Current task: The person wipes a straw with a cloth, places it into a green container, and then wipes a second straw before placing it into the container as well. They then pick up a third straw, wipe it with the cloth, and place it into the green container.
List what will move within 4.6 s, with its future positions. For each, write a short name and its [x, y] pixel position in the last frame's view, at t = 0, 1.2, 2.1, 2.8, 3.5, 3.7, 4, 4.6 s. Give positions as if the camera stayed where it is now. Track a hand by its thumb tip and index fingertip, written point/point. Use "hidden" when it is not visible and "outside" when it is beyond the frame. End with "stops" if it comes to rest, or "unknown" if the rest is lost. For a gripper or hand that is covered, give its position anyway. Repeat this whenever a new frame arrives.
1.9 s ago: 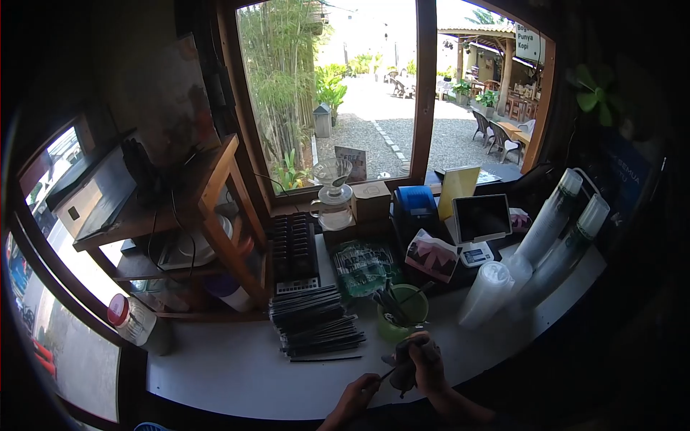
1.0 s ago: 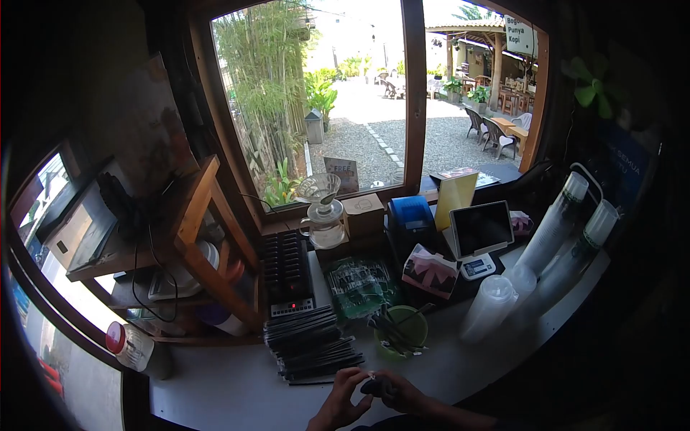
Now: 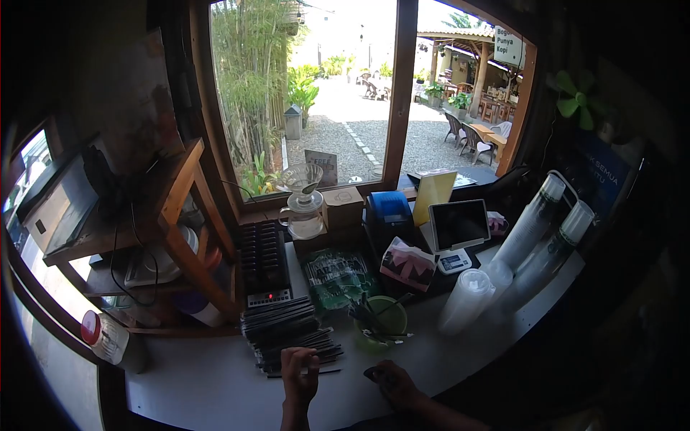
dark grey cloth: [376, 376] [344, 394] [343, 402] [351, 403] [405, 385] [434, 375] [438, 372] [448, 369]
wrapped black straw: [319, 372] [337, 387] [345, 383] [342, 391] [389, 375] [402, 370] [420, 362] [438, 359]
left hand: [318, 360]/[313, 352] [327, 395]/[328, 399] [327, 399]/[332, 401] [328, 395]/[336, 396] [379, 384]/[374, 380] [384, 383]/[377, 378] [409, 369]/[404, 368] [430, 372]/[419, 363]
right hand: [377, 375]/[375, 373] [336, 385]/[331, 383] [335, 389]/[332, 389] [341, 396]/[337, 392] [394, 384]/[389, 381] [428, 371]/[419, 369] [431, 366]/[425, 366] [441, 367]/[434, 368]

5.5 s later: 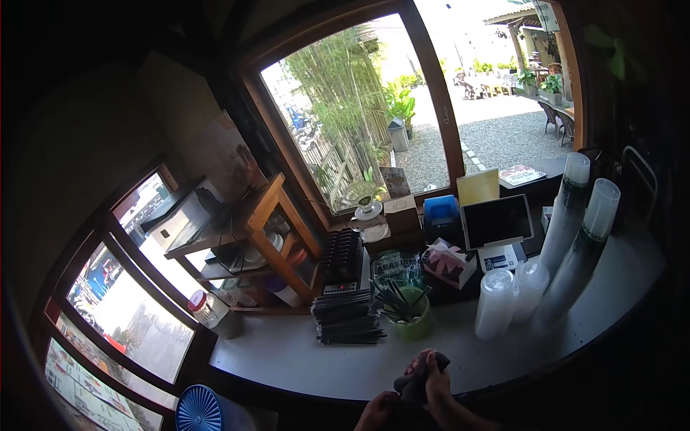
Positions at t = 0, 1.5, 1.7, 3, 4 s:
dark grey cloth: [418, 377] [469, 358] [454, 365] [441, 357] [432, 369]
wrapped black straw: [403, 392] [473, 349] [468, 352] [426, 367] [375, 290]
left hand: [396, 395]/[399, 396] [462, 360]/[455, 346] [458, 364]/[456, 353] [416, 370]/[421, 377] [378, 296]/[366, 292]
right hand: [432, 354]/[422, 356] [463, 354]/[461, 353] [451, 362]/[443, 363] [443, 342]/[439, 342] [435, 353]/[442, 370]

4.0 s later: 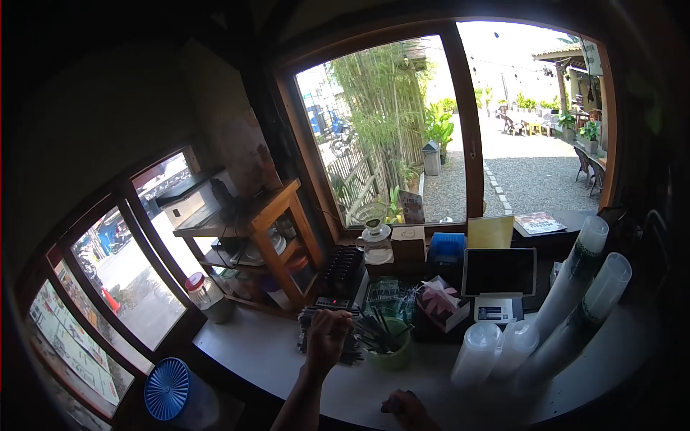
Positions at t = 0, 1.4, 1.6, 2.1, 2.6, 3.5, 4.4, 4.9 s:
dark grey cloth: [392, 405] hidden hidden [374, 386] [392, 387] [415, 383] [388, 392] [395, 396]
wrapped black straw: hidden [334, 369] [333, 369] [347, 384] [360, 386] [397, 389] hidden hidden
left hand: [350, 325]/[341, 317] [326, 370]/[323, 371] [321, 375]/[320, 376] [345, 402]/[338, 390] [366, 399]/[374, 403] [380, 390]/[387, 396] [385, 385]/[394, 382] [382, 386]/[395, 383]
right hand: [400, 390]/[402, 408] [396, 385]/[397, 397] [388, 384]/[390, 392] [371, 389]/[375, 390] [393, 374]/[389, 376] [412, 366]/[406, 366] [375, 387]/[375, 390] [378, 387]/[378, 389]

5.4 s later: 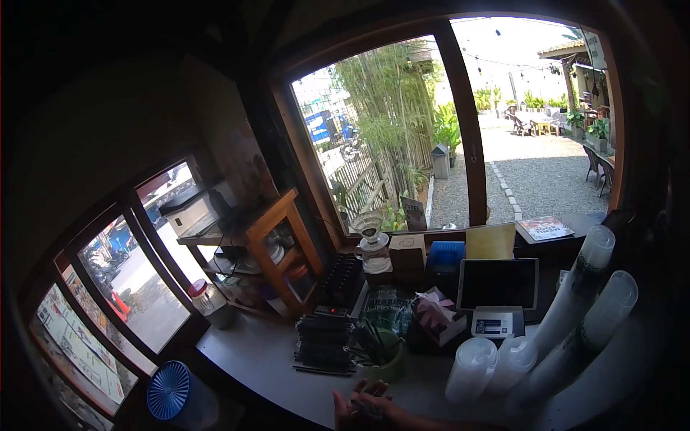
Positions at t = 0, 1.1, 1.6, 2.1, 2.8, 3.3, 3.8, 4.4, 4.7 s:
dark grey cloth: [367, 409] [402, 395] [388, 407] [386, 414] hidden hidden hidden [369, 404] [373, 406]
wrapped black straw: hidden hidden [374, 405] [355, 386] [319, 347] hidden hidden hidden hidden
wrapped black straw: hidden hidden hidden hidden hidden hidden hidden [338, 383] [321, 379]
left hand: [348, 392]/[368, 387] [384, 425]/[388, 417] [371, 404]/[382, 404] [368, 401]/[374, 397] [306, 367]/[304, 343] [332, 347]/[326, 338] [322, 371]/[316, 369] [331, 388]/[326, 389] [317, 388]/[315, 384]
right hand: [361, 401]/[354, 406] [391, 386]/[385, 379] [384, 393]/[378, 394] [372, 408]/[371, 410] [380, 386]/[380, 400] [386, 379]/[388, 392] [374, 387]/[379, 397] [371, 393]/[368, 403] [375, 396]/[371, 400]

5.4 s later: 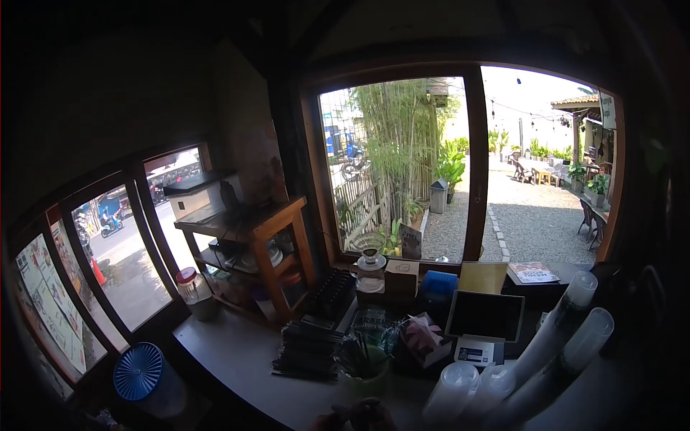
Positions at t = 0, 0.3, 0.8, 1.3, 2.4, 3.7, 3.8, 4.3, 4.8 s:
dark grey cloth: [358, 414] [366, 417] [391, 420] [414, 417] [406, 414] [371, 423] [370, 427] [380, 427] [406, 406]
wrapped black straw: [355, 399] [382, 404] [375, 423] [400, 417] [386, 419] [378, 410] [377, 410] [358, 396] [385, 416]
left hand: [348, 418]/[351, 417] [356, 414]/[366, 420] [371, 423]/[373, 423] [389, 420]/[391, 424] [375, 417]/[377, 430] [358, 405]/[367, 393] [371, 412]/[370, 396] [336, 389]/[332, 384] [372, 419]/[371, 422]
right hand: [384, 402]/[369, 406] [386, 405]/[370, 409] [409, 406]/[394, 407] [427, 409]/[411, 409] [402, 407]/[413, 402] [373, 418]/[367, 419] [373, 418]/[368, 418] [380, 420]/[377, 421] [413, 401]/[412, 396]

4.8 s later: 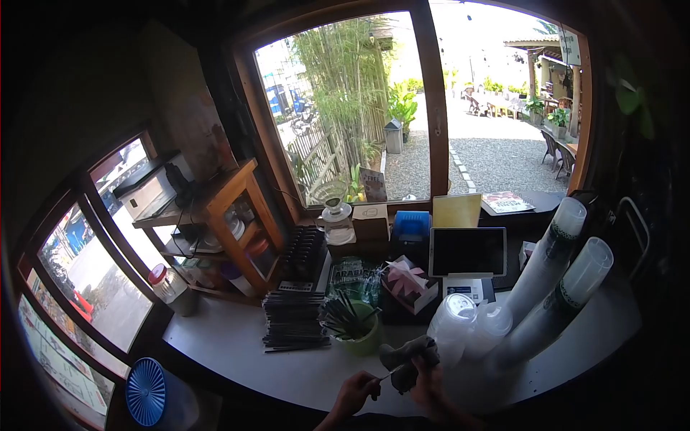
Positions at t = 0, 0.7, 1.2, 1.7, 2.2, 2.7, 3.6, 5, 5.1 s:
dark grey cloth: [408, 361] [388, 374] [405, 367] [401, 366] [394, 370] [375, 383] [386, 374] stops
wrapped black straw: [388, 375] [402, 362] [387, 376] [383, 377] [380, 378] hidden hidden hidden hidden
left hand: [377, 380]/[376, 383] [374, 382]/[378, 389] [377, 382]/[381, 391] [375, 380]/[380, 390] [374, 376]/[378, 385] [377, 378]/[377, 363] [331, 329]/[316, 312] [302, 360]/[296, 349] [303, 361]/[299, 352]
right hand: [413, 356]/[411, 350] [390, 372]/[387, 367] [412, 362]/[407, 356] [402, 363]/[399, 357] [398, 367]/[394, 362] [378, 369]/[363, 376] [389, 367]/[384, 366] stops

